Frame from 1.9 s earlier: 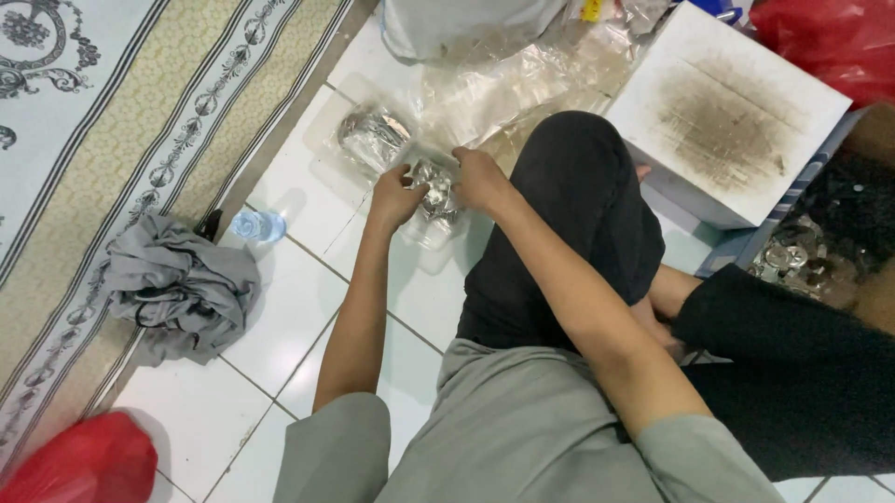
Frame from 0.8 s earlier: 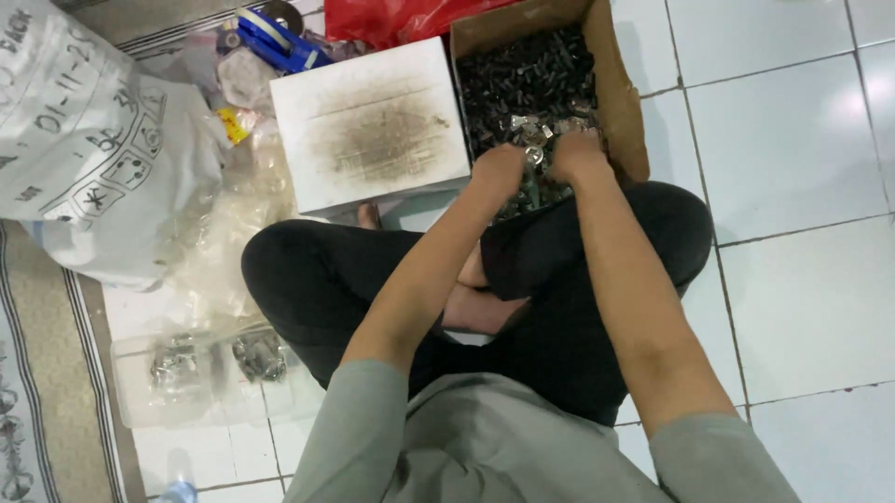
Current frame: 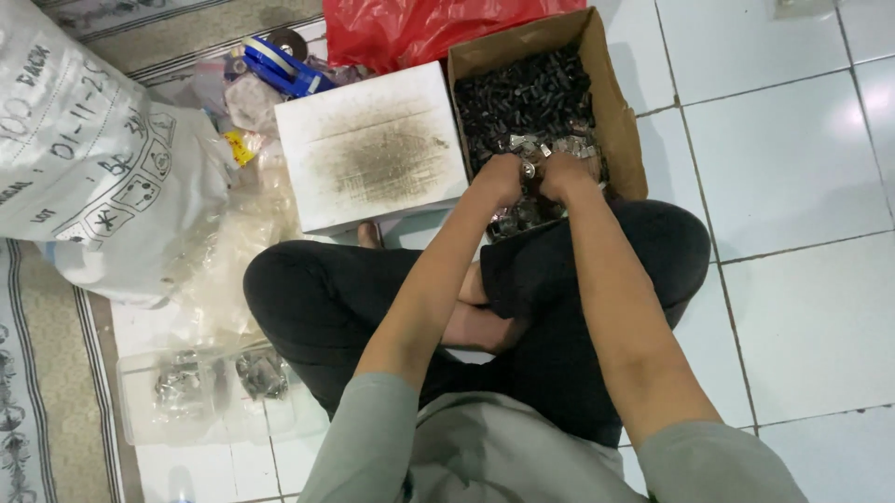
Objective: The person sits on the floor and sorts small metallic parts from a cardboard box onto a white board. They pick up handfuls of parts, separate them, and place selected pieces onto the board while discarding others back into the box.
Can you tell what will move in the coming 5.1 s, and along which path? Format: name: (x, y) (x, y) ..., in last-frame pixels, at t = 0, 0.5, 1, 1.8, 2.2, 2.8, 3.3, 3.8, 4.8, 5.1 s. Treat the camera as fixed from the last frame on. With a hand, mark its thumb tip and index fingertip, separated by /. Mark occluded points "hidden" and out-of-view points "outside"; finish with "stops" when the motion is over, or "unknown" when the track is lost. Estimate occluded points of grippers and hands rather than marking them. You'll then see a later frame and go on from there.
handful of small silver metal parts: hidden (532, 160) (527, 140) (508, 134) (510, 136) (513, 138) (513, 144) (512, 145) (523, 136) (527, 139)
left hand: (515, 179)/(513, 191) (530, 159)/(529, 161) (527, 121)/(536, 134) (501, 130)/(501, 120) (504, 136)/(510, 122) (514, 121)/(514, 124) (513, 119)/(524, 126) (512, 129)/(519, 136) (519, 131)/(520, 128) (527, 127)/(523, 127)
right hand: (548, 187)/(554, 182) (527, 185)/(539, 174) (513, 155)/(526, 140) (539, 146)/(537, 125) (521, 138)/(529, 131) (515, 144)/(521, 131) (548, 121)/(554, 108) (542, 137)/(574, 121) (531, 129)/(533, 122) (539, 131)/(538, 117)

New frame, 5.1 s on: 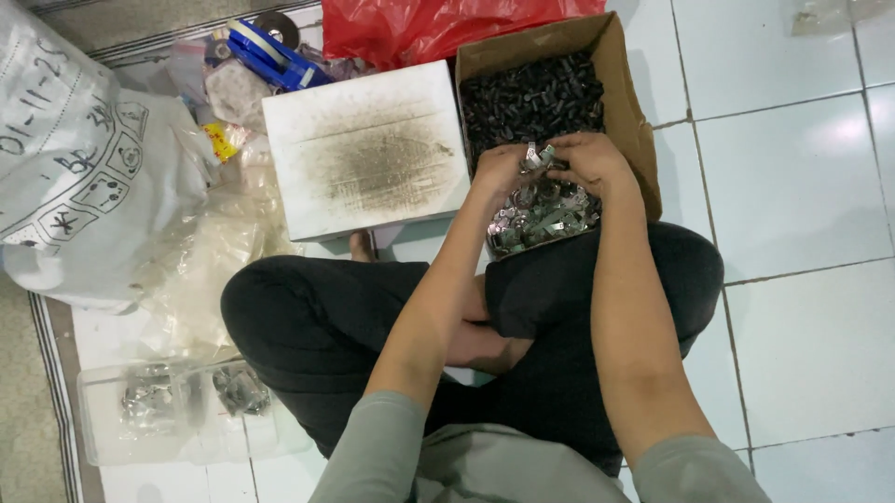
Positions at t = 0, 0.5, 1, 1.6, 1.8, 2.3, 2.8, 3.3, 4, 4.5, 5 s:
handful of small silver metal parts: (538, 158) (534, 159) (534, 145) (380, 138) (376, 139) (375, 155) stops
left hand: (540, 146)/(534, 144) (540, 155)/(532, 147) (537, 140)/(537, 132) (382, 138)/(380, 119) (372, 141)/(375, 122) (340, 154)/(349, 125) (356, 164)/(354, 149) (341, 136)/(347, 121) (535, 163)/(539, 155) (543, 158)/(542, 169) (529, 147)/(532, 148)
right hand: (550, 149)/(548, 134) (539, 164)/(540, 145) (536, 144)/(540, 131) (386, 131)/(384, 118) (381, 133)/(375, 121) (405, 136)/(390, 123) (385, 161)/(384, 148) (510, 119)/(512, 102) (581, 152)/(577, 144) (588, 152)/(584, 152) (574, 146)/(580, 147)

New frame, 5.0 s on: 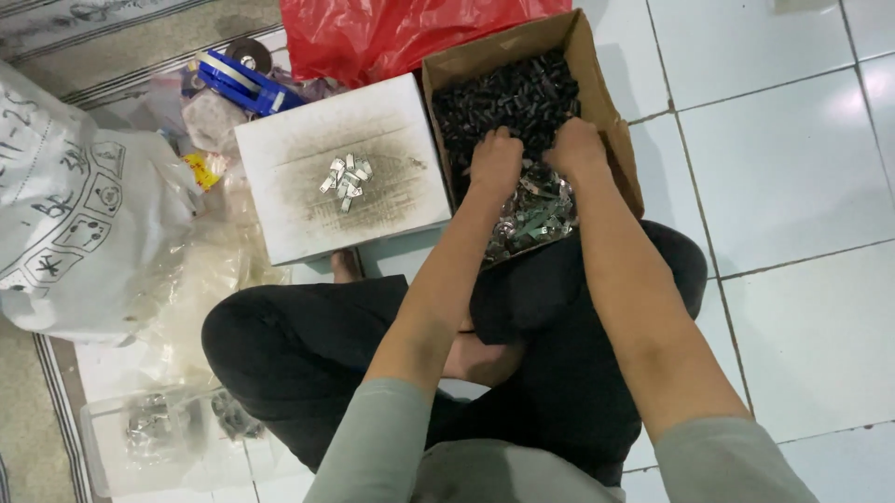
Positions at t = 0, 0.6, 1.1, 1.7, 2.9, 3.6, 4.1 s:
handful of small silver metal parts: hidden hidden hidden (528, 159) (503, 158) (508, 170) (488, 144)
left hand: (506, 155)/(510, 156) (497, 147)/(497, 148) (519, 166)/(520, 168) (526, 160)/(530, 155) (498, 171)/(504, 150) (506, 163)/(519, 150) (485, 123)/(502, 122)
right hand: (552, 152)/(559, 152) (542, 155)/(541, 151) (545, 164)/(544, 158) (539, 160)/(544, 150) (538, 167)/(536, 161) (523, 160)/(529, 148) (525, 168)/(523, 161)

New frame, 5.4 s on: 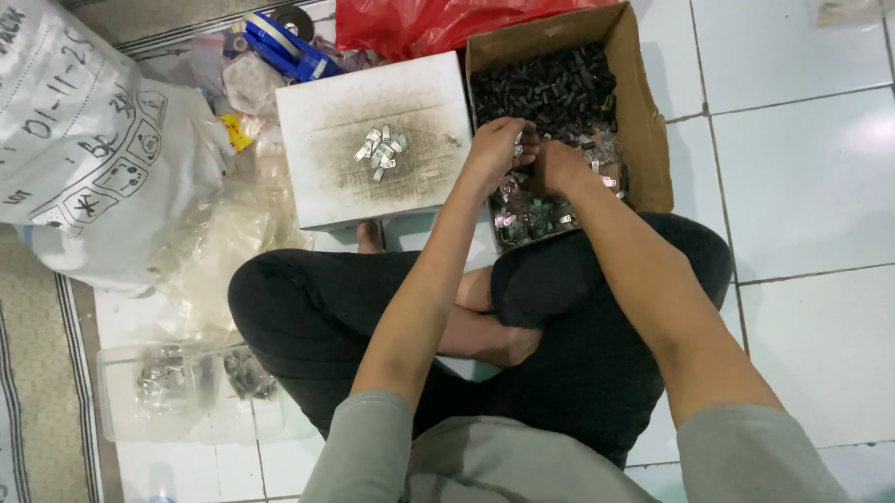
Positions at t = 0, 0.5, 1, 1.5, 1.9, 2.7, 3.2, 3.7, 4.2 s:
handful of small silver metal parts: (519, 144) (528, 146) (547, 151) (551, 150) (554, 153) (553, 153) (547, 154) (500, 154) (392, 138)
left hand: (523, 120)/(534, 126) (525, 127)/(531, 132) (539, 151)/(542, 144) (534, 151)/(543, 146) (547, 148)/(548, 144) (538, 152)/(544, 145) (543, 145)/(549, 145) (492, 155)/(497, 138) (378, 141)/(385, 123)
right hand: (529, 174)/(535, 169) (549, 156)/(561, 148) (551, 151)/(557, 141) (565, 145)/(568, 140) (557, 147)/(550, 141) (556, 138)/(561, 138) (562, 122)/(574, 133) (505, 145)/(506, 135) (406, 143)/(402, 128)

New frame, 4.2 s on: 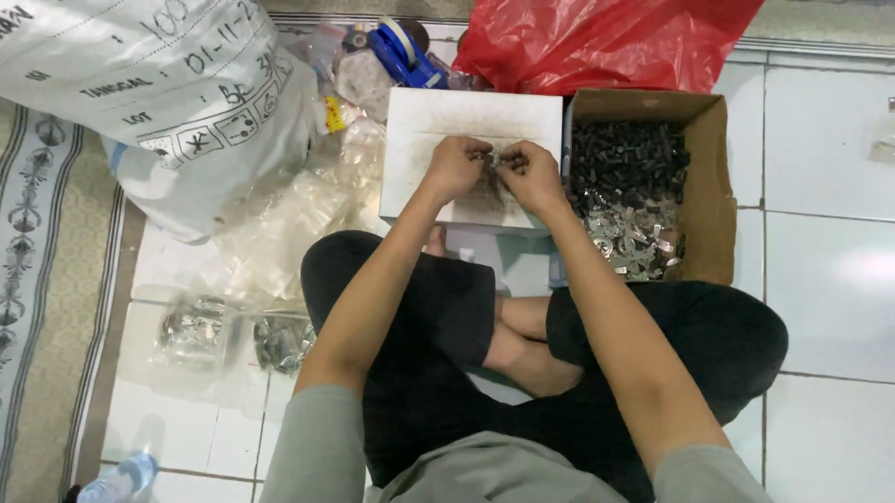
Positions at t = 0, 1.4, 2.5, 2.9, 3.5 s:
left hand: (479, 158)/(489, 144) (460, 166)/(464, 153) (465, 144)/(471, 135) (559, 178)/(575, 171) (601, 211)/(599, 218)
right hand: (503, 166)/(503, 153) (502, 173)/(496, 164) (600, 233)/(607, 214) (625, 242)/(626, 241) (624, 227)/(624, 229)

